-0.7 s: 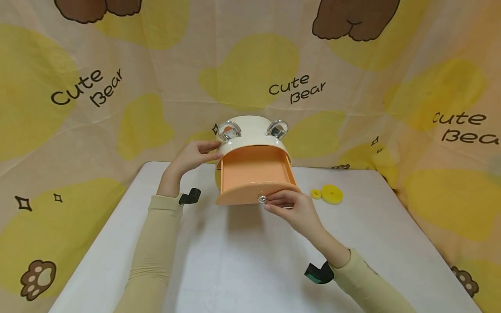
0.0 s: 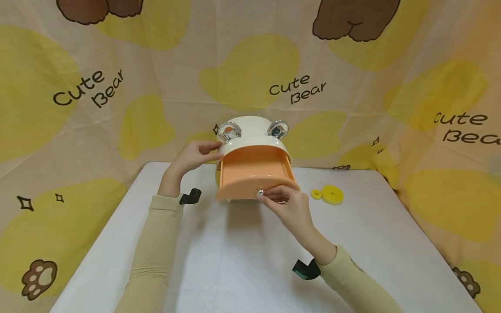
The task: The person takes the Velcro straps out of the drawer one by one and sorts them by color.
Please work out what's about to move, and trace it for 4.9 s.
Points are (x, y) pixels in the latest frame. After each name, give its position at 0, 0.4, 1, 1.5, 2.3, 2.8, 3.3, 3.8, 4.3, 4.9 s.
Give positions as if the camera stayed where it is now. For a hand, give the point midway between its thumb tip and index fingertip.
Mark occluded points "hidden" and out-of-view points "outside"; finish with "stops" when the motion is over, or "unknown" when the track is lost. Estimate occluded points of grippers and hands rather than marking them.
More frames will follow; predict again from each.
orange drawer: (255, 176) (254, 171) (254, 167) (253, 162) (252, 159) stops
right hand: (259, 197) (257, 185) (257, 175) (256, 170) (255, 164) (256, 164) (255, 164) (257, 179) (252, 183) (252, 183)

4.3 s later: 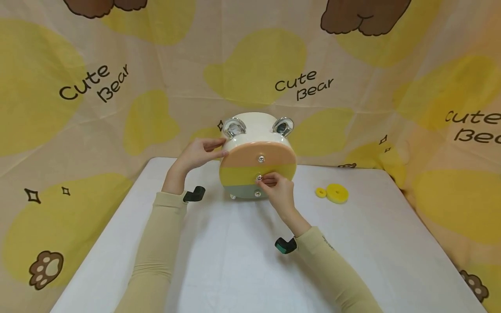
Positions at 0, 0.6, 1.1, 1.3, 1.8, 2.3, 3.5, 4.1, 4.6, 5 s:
yellow drawer: (255, 177) (255, 176) (255, 177) (257, 178) (259, 182) (260, 185) (262, 191) (263, 193) stops
right hand: (256, 181) (256, 180) (256, 181) (257, 184) (258, 192) (260, 199) (262, 212) (262, 216) (262, 218) unknown

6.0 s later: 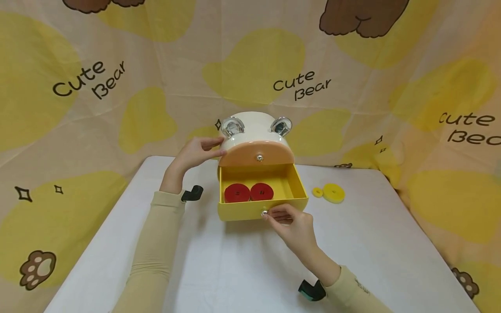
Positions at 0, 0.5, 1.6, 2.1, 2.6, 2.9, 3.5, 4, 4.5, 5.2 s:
red Velcro strap roll: (261, 192) (261, 192) (261, 192) (261, 192) (261, 192) (258, 192) (260, 192) (261, 189) (263, 182) (280, 178)
right hand: (264, 217) (275, 197) (260, 176) (258, 183) (258, 189) (259, 191) (260, 192) (260, 189) (261, 184) (274, 179)

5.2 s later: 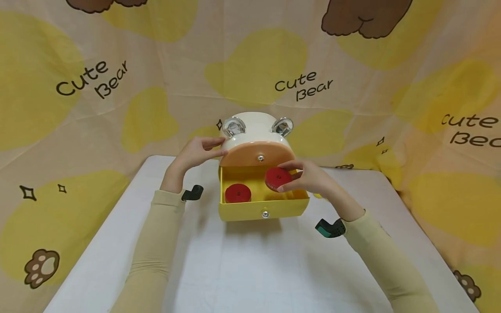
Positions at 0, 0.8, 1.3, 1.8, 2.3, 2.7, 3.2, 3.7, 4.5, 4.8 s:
red Velcro strap roll: (279, 179) (305, 175) (318, 176) (326, 181) (328, 189) (325, 196) (323, 201) (323, 205) stops
right hand: (274, 179) (301, 175) (315, 175) (323, 181) (326, 188) (322, 195) (320, 200) (320, 204) stops

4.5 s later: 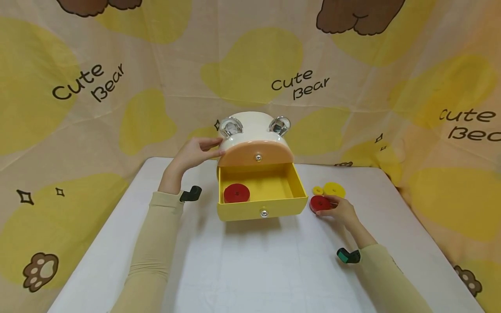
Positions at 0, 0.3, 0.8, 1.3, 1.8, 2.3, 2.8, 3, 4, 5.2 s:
right hand: (319, 204) (322, 202) (327, 195) (324, 183) (308, 173) (285, 169) (258, 175) (250, 179) (237, 193) (239, 193)

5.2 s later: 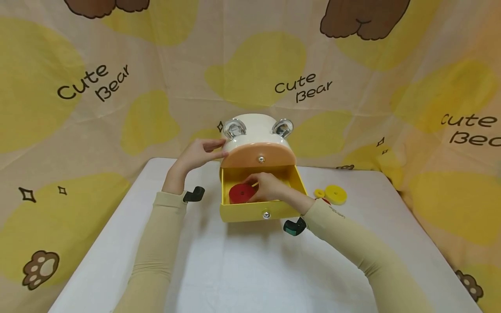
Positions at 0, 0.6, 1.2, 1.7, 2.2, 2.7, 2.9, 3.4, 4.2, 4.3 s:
red Velcro strap roll: (242, 194) (248, 190) (262, 181) (278, 177) (296, 175) (313, 174) (318, 176) (329, 183) (342, 198) (342, 200)
right hand: (241, 194) (247, 190) (261, 180) (276, 178) (294, 174) (312, 174) (318, 176) (328, 182) (341, 198) (342, 199)

